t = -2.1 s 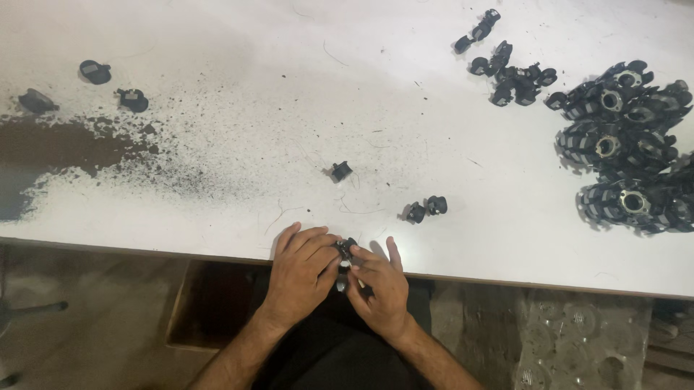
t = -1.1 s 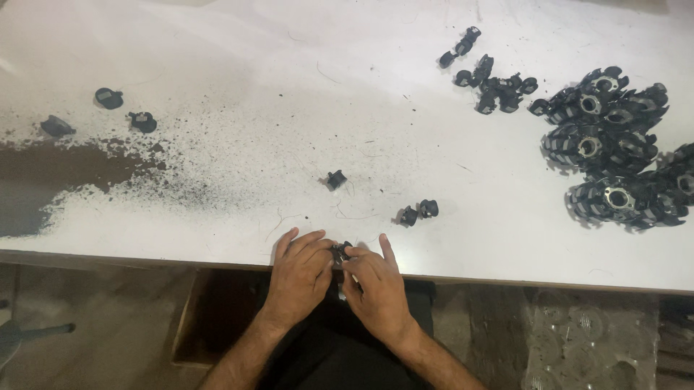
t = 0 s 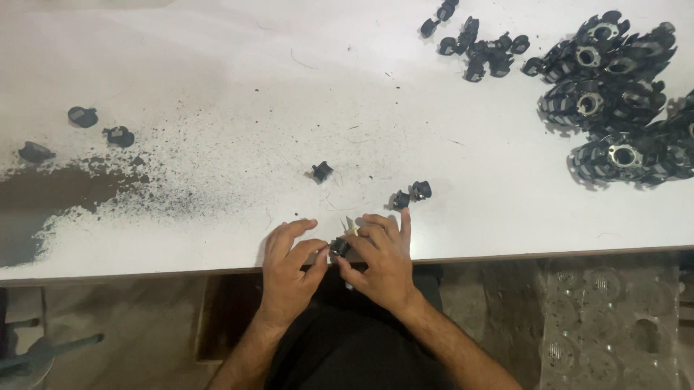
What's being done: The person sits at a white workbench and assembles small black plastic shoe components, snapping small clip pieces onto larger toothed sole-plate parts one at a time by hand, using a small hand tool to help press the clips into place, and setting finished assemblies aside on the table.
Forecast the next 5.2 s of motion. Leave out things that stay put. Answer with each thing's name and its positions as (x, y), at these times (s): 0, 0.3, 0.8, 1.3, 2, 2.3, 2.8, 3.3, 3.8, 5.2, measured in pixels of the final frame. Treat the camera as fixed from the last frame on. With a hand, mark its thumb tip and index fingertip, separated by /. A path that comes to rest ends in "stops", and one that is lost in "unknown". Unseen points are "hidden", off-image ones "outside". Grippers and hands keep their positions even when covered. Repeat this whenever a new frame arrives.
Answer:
small black plastic bobbin: (339, 247) (337, 246) (345, 247) (342, 250) (354, 240) (351, 239) (350, 239) (422, 187) (449, 181) (449, 181)
small black plastic bobbin: (400, 200) (400, 200) (400, 200) (400, 200) (400, 200) (400, 200) (400, 200) (399, 187) (410, 164) (410, 164)
small black plastic bobbin: (421, 190) (421, 190) (421, 190) (421, 190) (421, 190) (421, 190) (421, 190) (439, 177) (465, 170) (465, 170)
small black plastic bobbin: (321, 171) (321, 171) (321, 171) (321, 171) (321, 171) (321, 171) (321, 171) (321, 171) (321, 171) (323, 225)
small blade with cream taped handle: (355, 230) (353, 228) (357, 228) (356, 229) (375, 236) (362, 262) (361, 263) (434, 205) (426, 210) (418, 216)
left hand: (326, 255)/(324, 247) (319, 255)/(318, 249) (336, 246)/(332, 242) (326, 256)/(325, 252) (343, 250)/(341, 246) (342, 249)/(341, 244) (340, 249)/(339, 245) (327, 253)/(327, 252) (291, 209)/(274, 185) (333, 241)/(320, 224)
right hand: (341, 261)/(347, 239) (338, 261)/(345, 239) (345, 261)/(349, 239) (345, 263)/(349, 241) (372, 254)/(372, 245) (358, 264)/(361, 251) (357, 260)/(355, 251) (432, 211)/(440, 201) (424, 219)/(430, 211) (418, 255)/(422, 242)

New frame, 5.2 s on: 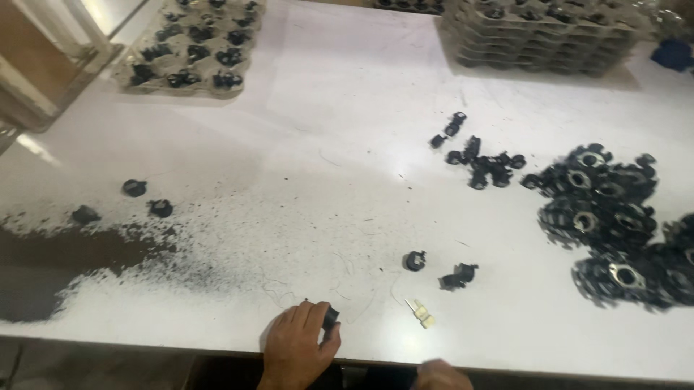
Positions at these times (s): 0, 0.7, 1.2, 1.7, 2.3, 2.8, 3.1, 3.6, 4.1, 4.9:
small black plastic bobbin: (329, 319) (330, 325) (325, 325) (323, 328) (343, 318) (340, 322) (336, 319) (339, 320) (341, 318) (346, 322)
small blade with cream taped handle: (422, 314) (422, 314) (422, 314) (422, 314) (422, 314) (422, 314) (422, 314) (417, 316) (411, 323) (367, 309)
left hand: (334, 328)/(324, 308) (343, 336)/(332, 316) (340, 329)/(330, 310) (342, 332)/(332, 309) (364, 316)/(350, 307) (364, 327)/(346, 306) (339, 341)/(335, 292) (329, 336)/(344, 313) (336, 335)/(335, 320) (331, 340)/(331, 327)
right hand: (417, 353)/(422, 339) (389, 322)/(375, 310) (356, 310)/(336, 300) (356, 315)/(337, 305) (334, 315)/(321, 306) outside/(326, 380) outside (420, 328)/(431, 312) (412, 331)/(418, 324) (347, 343)/(360, 321)

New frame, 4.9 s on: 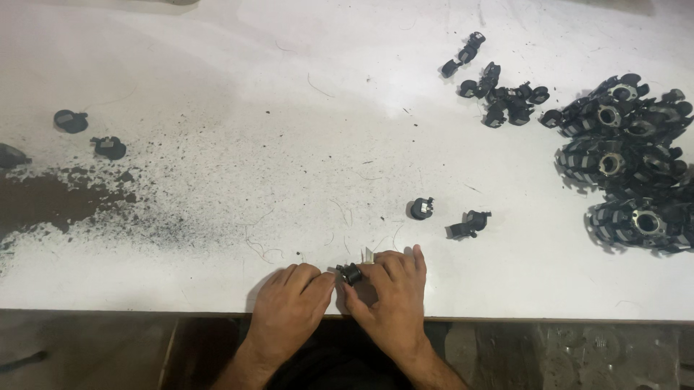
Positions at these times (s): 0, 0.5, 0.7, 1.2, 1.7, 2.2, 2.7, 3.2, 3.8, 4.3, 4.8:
small blade with cream taped handle: (371, 258) (371, 260) (372, 260) (381, 261) (362, 298) (362, 298) (358, 297) (359, 298) (361, 297) (381, 243) (371, 250)
left hand: (331, 288)/(330, 276) (331, 303)/(334, 287) (342, 293)/(343, 273) (343, 294)/(339, 277) (341, 292)/(340, 280) (343, 293)/(340, 285) (341, 287)/(340, 279) (338, 281)/(339, 269) (341, 275)/(341, 265) (339, 278)/(331, 259) (334, 273)/(333, 261)
right hand: (348, 290)/(361, 269) (349, 290)/(365, 270) (351, 291)/(366, 270) (362, 292)/(372, 269) (357, 305)/(363, 298) (357, 305)/(361, 295) (355, 304)/(360, 295) (357, 300)/(361, 294) (361, 289)/(358, 281) (372, 273)/(374, 253) (348, 280)/(361, 258)

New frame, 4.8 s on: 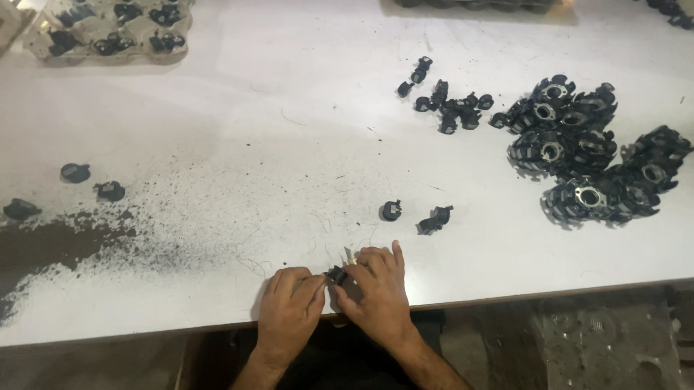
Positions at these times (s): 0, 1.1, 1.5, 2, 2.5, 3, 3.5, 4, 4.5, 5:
small black plastic bobbin: (337, 275) (334, 282) (335, 282) (333, 280) (342, 277) (343, 277) (345, 275) (382, 140) stops
small blade with cream taped handle: (351, 258) (345, 263) (344, 263) (346, 259) (353, 295) (360, 298) (363, 296) (441, 230) hidden hidden
left hand: (324, 286)/(321, 274) (316, 295)/(314, 285) (322, 285)/(320, 275) (318, 287)/(313, 282) (330, 286)/(323, 280) (336, 287)/(330, 284) (334, 289)/(328, 285) (331, 285)/(329, 280) (148, 291)/(143, 286) (75, 147)/(28, 132)
right hand: (338, 292)/(347, 269) (334, 297)/(344, 275) (335, 299)/(342, 274) (338, 293)/(343, 269) (349, 296)/(351, 287) (351, 291)/(352, 285) (351, 289)/(353, 284) (438, 234)/(447, 225) (408, 214)/(406, 210) (315, 208)/(312, 212)

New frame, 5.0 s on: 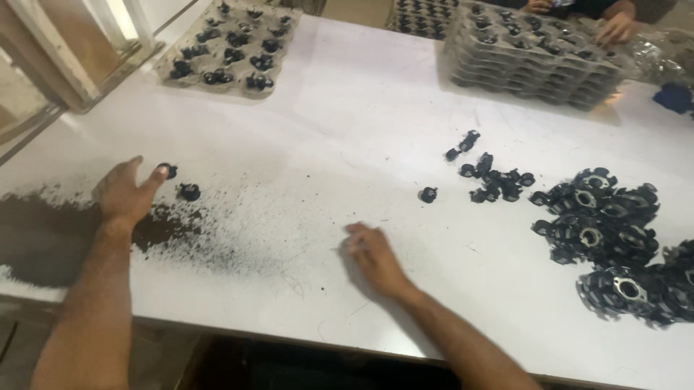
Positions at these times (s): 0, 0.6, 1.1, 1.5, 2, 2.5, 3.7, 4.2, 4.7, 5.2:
small black plastic bobbin: (167, 171) (340, 255) (368, 271) stops
small black plastic bobbin: (189, 192) (189, 192) (189, 192) (348, 304) (367, 323) stops
small blade with cream taped handle: hidden (399, 336) (431, 315) (408, 316) (382, 310) (399, 322) (378, 353) (373, 357) (376, 355) (377, 350)
left hand: (179, 154)/(147, 136) (351, 296)/(353, 260) (317, 287)/(305, 261) (353, 317)/(345, 294) (375, 334)/(365, 316) (358, 349)/(355, 329) (366, 342)/(366, 334) (359, 338)/(358, 332) (361, 340)/(362, 331) (358, 336)/(359, 326)
right hand: (354, 246)/(350, 249) (413, 317)/(411, 320) (432, 321)/(429, 313) (417, 326)/(415, 318) (371, 343)/(378, 317) (385, 341)/(391, 330) (373, 355)/(377, 346) (369, 360)/(373, 358) (372, 357)/(377, 353) (372, 352)/(373, 342)

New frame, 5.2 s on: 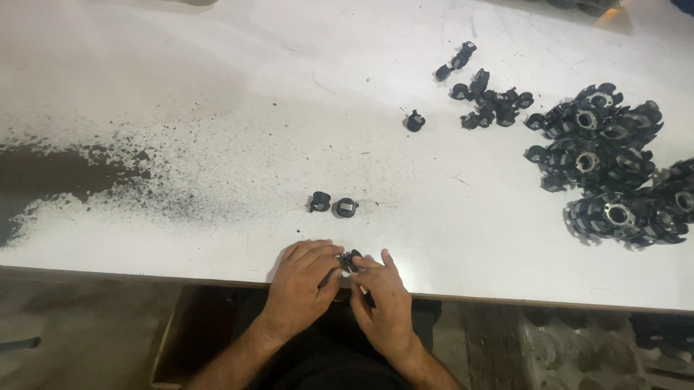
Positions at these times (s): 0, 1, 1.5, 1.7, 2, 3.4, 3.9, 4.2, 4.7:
small black plastic bobbin: (346, 207) (346, 207) (346, 207) (346, 207) (346, 207) (338, 273) (350, 273) (354, 274) (351, 266)
small black plastic bobbin: (350, 261) (355, 266) (349, 270) (352, 268) (354, 272) (396, 228) stops
small blade with cream taped handle: (359, 285) (361, 250) (361, 251) (372, 254) (360, 295) (375, 251) (363, 253) stops
left hand: (339, 273)/(340, 263) (342, 275)/(342, 264) (330, 272)/(327, 266) (335, 272)/(329, 271) (342, 279)/(335, 279) (334, 279)/(346, 238) (325, 259)/(335, 225) (337, 289)/(352, 266) (338, 283)/(338, 269)
right hand: (354, 287)/(355, 278) (349, 281)/(357, 260) (346, 283)/(355, 263) (361, 278)/(366, 266) (354, 296)/(359, 288) (358, 291)/(362, 262) (341, 286)/(359, 265) (344, 286)/(359, 266) (341, 279)/(362, 266)

